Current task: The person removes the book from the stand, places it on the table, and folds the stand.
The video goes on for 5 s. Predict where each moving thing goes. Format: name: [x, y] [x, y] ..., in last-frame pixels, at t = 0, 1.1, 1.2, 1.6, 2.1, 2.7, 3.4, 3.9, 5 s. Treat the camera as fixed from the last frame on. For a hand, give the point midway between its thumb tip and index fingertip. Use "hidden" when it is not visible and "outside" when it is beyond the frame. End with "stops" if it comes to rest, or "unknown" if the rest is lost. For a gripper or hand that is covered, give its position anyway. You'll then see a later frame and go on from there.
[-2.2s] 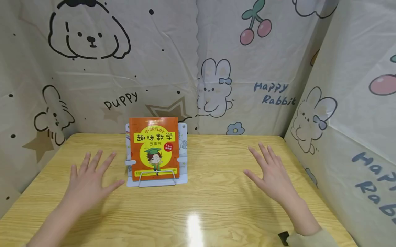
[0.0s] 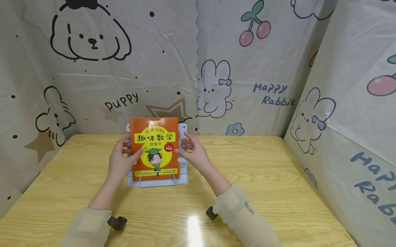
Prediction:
orange children's math book: [155, 149] [155, 149] [155, 149] [155, 149] [155, 149] [155, 144] [155, 137] [154, 131] [156, 118]
left hand: [137, 141] [137, 141] [137, 140] [138, 140] [137, 141] [136, 138] [137, 130] [136, 124] [135, 112]
right hand: [180, 141] [176, 141] [177, 141] [179, 141] [178, 140] [178, 137] [178, 130] [178, 125] [182, 115]

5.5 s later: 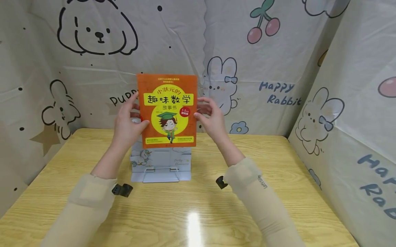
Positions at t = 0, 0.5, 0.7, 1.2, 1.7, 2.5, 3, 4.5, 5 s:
orange children's math book: [168, 112] [181, 112] [185, 113] [199, 116] [212, 124] [231, 139] [236, 146] [239, 161] [241, 164]
left hand: [145, 106] [156, 106] [161, 106] [173, 110] [185, 119] [204, 136] [210, 143] [216, 155] [219, 158]
right hand: [195, 107] [208, 106] [214, 105] [228, 108] [240, 114] [255, 127] [260, 136] [256, 152] [258, 154]

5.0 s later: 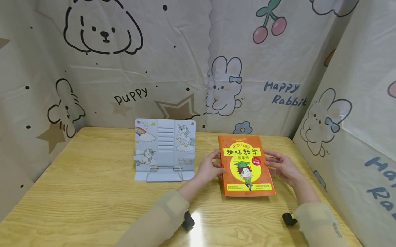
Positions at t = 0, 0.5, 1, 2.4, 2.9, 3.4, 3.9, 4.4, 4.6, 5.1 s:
left hand: [222, 159] [223, 160] [222, 161] [221, 165] [220, 168] [218, 166] [208, 160] [194, 150] [186, 147] [166, 144]
right hand: [262, 155] [261, 157] [259, 160] [257, 164] [257, 162] [258, 155] [250, 151] [244, 146] [240, 145] [226, 144]

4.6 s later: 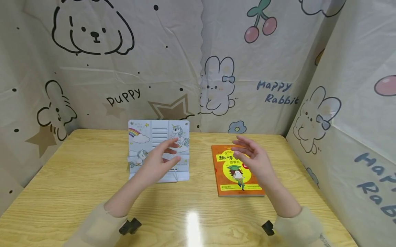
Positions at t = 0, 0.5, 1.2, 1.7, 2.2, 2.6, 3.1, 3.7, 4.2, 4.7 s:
left hand: [180, 147] [160, 145] [129, 143] [128, 146] [133, 146] [134, 147] [134, 147] [134, 148] [135, 149] [137, 150]
right hand: [233, 144] [220, 143] [204, 145] [195, 146] [190, 148] [186, 150] [185, 149] [185, 149] [186, 148] [188, 146]

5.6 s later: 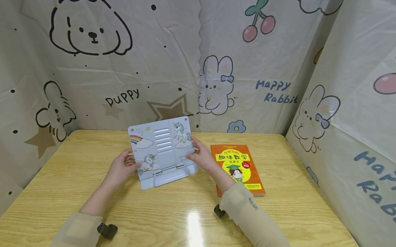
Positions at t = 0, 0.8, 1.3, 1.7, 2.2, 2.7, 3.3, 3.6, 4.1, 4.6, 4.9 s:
pale blue unicorn book stand: [163, 152] [166, 152] [167, 152] [166, 153] [167, 152] [166, 152] [168, 153] [168, 152] stops
left hand: [141, 155] [146, 160] [148, 162] [142, 152] [138, 136] [140, 135] [142, 139] [143, 141] [145, 143] [147, 145] [147, 146]

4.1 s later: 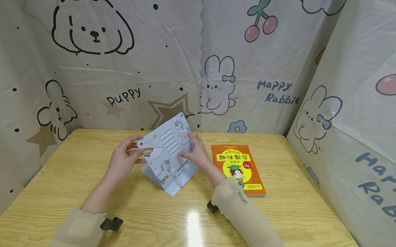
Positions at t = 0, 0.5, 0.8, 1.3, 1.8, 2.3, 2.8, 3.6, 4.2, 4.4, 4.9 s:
left hand: [146, 143] [148, 145] [148, 146] [150, 147] [151, 149] [152, 149] [153, 148] [158, 151] [161, 154] stops
right hand: [184, 142] [184, 142] [184, 142] [183, 141] [183, 143] [174, 150] [171, 154] [173, 155] stops

